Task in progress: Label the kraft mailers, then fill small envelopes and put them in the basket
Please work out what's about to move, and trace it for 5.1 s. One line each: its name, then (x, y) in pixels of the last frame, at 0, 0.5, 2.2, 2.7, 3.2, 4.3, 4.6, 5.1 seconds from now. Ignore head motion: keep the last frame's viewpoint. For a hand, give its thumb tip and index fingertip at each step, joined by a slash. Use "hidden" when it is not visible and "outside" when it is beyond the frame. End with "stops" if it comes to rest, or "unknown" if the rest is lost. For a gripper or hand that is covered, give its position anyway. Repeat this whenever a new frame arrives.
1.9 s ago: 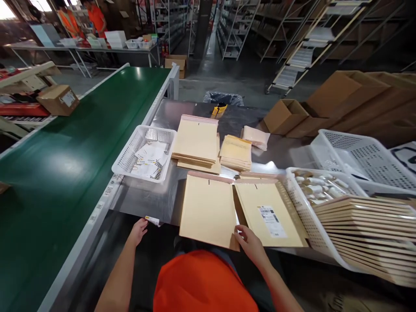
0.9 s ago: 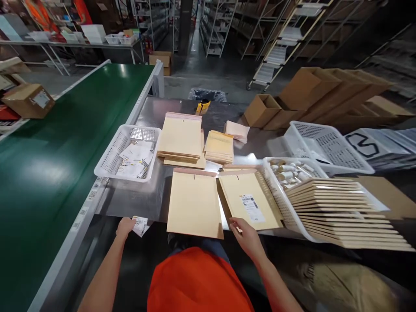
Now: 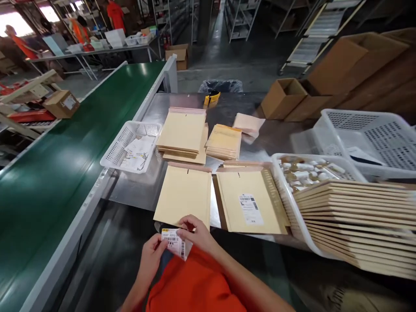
strip of shipping labels: (176, 243) (183, 233) (172, 233) (183, 227) (192, 238) (172, 218) (172, 218) (184, 230)
kraft mailer: (185, 195) (185, 195) hidden (249, 198) (251, 199) (251, 199) (251, 199) hidden
kraft mailer: hidden hidden hidden (187, 198) (187, 198) (187, 198) (189, 201) (250, 182)
white shipping label: hidden hidden hidden hidden hidden (186, 205) (188, 204) (250, 187)
left hand: (169, 239)/(169, 247) (177, 229)/(178, 234) (167, 243)/(173, 237) (177, 238)/(181, 231) (188, 234)/(185, 220) (170, 224)/(172, 222) (170, 227)/(172, 225) (179, 234)/(182, 229)
right hand: (178, 231)/(180, 227) (187, 217)/(188, 220) unknown

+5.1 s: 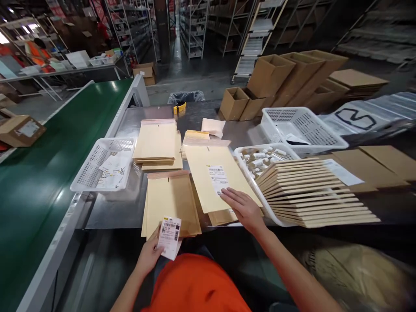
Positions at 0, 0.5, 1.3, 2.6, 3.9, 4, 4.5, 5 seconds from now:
strip of shipping labels: (170, 237) (182, 236) (174, 248) (167, 246) (171, 247) (173, 246) (171, 246) (164, 252)
kraft mailer: (218, 176) (225, 191) stops
white shipping label: (219, 180) (228, 196) stops
white shipping label: hidden hidden (171, 210) (169, 201) (161, 213) (164, 214) (164, 213) (166, 211)
left hand: (165, 243)/(169, 237) (178, 247)/(180, 248) (168, 255)/(168, 258) (151, 248)/(157, 249) (154, 250)/(159, 249) stops
right hand: (232, 204)/(219, 196) (188, 216)/(185, 208) (170, 192)/(170, 195) (175, 193)/(177, 191) (163, 205)/(165, 196) (167, 206)/(166, 198) (168, 210)/(163, 196) (160, 237)/(157, 215)

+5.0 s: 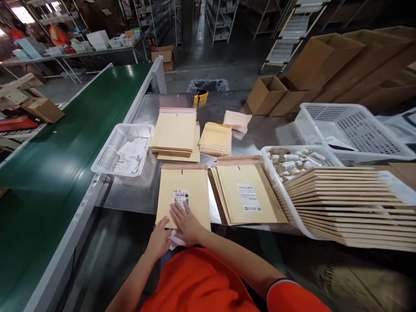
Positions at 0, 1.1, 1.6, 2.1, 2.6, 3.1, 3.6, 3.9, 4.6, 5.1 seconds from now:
strip of shipping labels: (177, 240) (180, 237) (182, 236) (183, 236) (184, 237) (184, 236) (185, 236) (185, 236) (191, 238) (187, 228)
kraft mailer: (183, 198) (246, 190) stops
white shipping label: (181, 202) (242, 195) (241, 196) (240, 197) (242, 196) (243, 197) stops
left hand: (168, 237)/(172, 237) (164, 235)/(165, 241) (163, 234)/(165, 240) (164, 236)/(165, 242) (164, 236)/(165, 242) (164, 237)/(164, 243) (164, 236)/(164, 243) (164, 237)/(165, 242) (168, 236)/(172, 242) (169, 230)/(154, 207)
right hand: (173, 226)/(172, 204) (232, 194)/(238, 184) (240, 187)/(237, 183) (236, 184)/(233, 183) (236, 183)/(233, 183) (236, 183)/(232, 183) (240, 184)/(233, 182) (235, 180)/(236, 177) (212, 206)/(208, 196) (197, 236)/(191, 233)

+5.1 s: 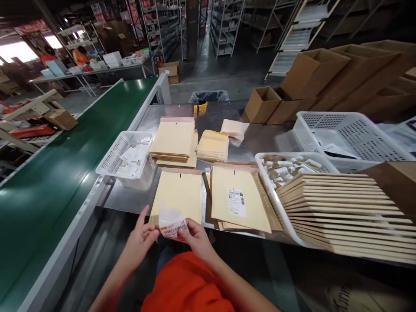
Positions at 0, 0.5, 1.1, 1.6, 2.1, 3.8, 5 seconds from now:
strip of shipping labels: (172, 224) (179, 249) (173, 238) (175, 229) (166, 232) hidden (171, 226)
kraft mailer: (178, 198) (178, 198) (178, 198) (178, 198) (180, 199) (228, 194) hidden
kraft mailer: hidden hidden hidden hidden hidden (178, 199) (231, 193)
white shipping label: hidden hidden (175, 203) (179, 199) (179, 201) (228, 196) hidden
white shipping label: hidden hidden hidden hidden hidden (177, 206) (228, 199)
left hand: (156, 225)/(146, 206) (178, 254)/(176, 256) (171, 241)/(172, 249) (165, 240)/(164, 245) (162, 241)/(165, 243) unknown
right hand: (178, 230)/(176, 230) (178, 250)/(179, 251) (179, 185)/(177, 188) (170, 204)/(169, 192) (172, 223)/(166, 212) (180, 190)/(178, 189) (239, 219)/(226, 212)

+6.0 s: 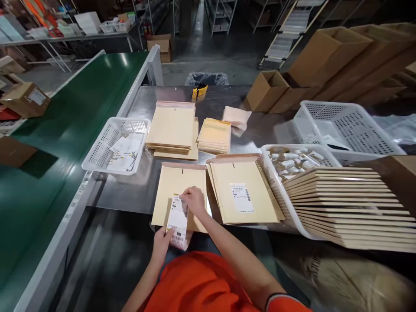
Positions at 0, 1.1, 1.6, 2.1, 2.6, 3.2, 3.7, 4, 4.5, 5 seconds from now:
strip of shipping labels: (178, 232) hidden (183, 228) (180, 226) (177, 236) (170, 220) (170, 231) (175, 227) (192, 240) (180, 225)
kraft mailer: (181, 196) (182, 197) (246, 189) (246, 190) (246, 190) (246, 190) (246, 190) hidden hidden hidden
kraft mailer: hidden hidden (182, 195) (182, 195) (182, 195) (182, 195) (188, 197) (244, 183) (249, 190) (249, 190)
white shipping label: (179, 209) (182, 202) (248, 195) (248, 195) (248, 195) (248, 195) (248, 195) hidden hidden hidden
white shipping label: hidden hidden hidden hidden (180, 204) (183, 206) (185, 199) (244, 191) (252, 198) (252, 198)
right hand: (181, 196)/(183, 199) (180, 220)/(173, 209) (243, 217)/(239, 207) (186, 221)/(182, 220) (185, 190)/(183, 193) (180, 200)/(178, 188) (191, 212)/(184, 201) (252, 213)/(240, 205) (198, 217)/(195, 212) (186, 200)/(184, 202)

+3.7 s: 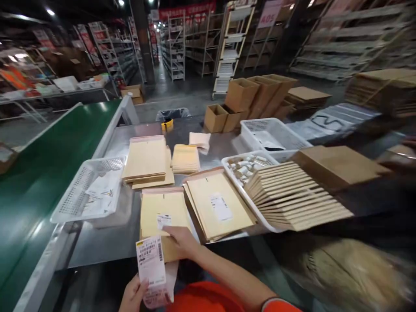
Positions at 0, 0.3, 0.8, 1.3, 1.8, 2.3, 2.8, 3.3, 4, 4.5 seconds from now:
strip of shipping labels: (153, 267) (159, 260) (174, 269) (163, 256) (154, 268) (146, 257) (159, 259) (174, 262) (163, 282) (153, 268)
kraft mailer: (165, 222) (212, 196) (221, 201) (221, 201) (221, 201) (221, 201) hidden hidden hidden hidden
kraft mailer: hidden (164, 221) (164, 221) (164, 221) (164, 221) (168, 224) (209, 194) (221, 201) stops
white shipping label: (164, 224) (214, 204) (225, 208) (225, 208) (225, 208) (225, 208) hidden hidden hidden hidden
white shipping label: hidden hidden hidden (161, 239) (164, 235) (167, 231) (213, 198) (225, 207) stops
left hand: (148, 271)/(155, 271) (157, 264)/(160, 264) (169, 274)/(174, 270) (160, 254)/(164, 260) (151, 274)/(154, 271) (145, 267)/(149, 264) unknown
right hand: (171, 237)/(163, 227) (224, 223)/(213, 218) (176, 241)/(173, 236) (166, 225)/(164, 229) (160, 234)/(156, 221) (161, 269)/(154, 247) (225, 219)/(214, 216) (173, 238)/(172, 233) (163, 215)/(162, 216) (163, 232)/(164, 216)

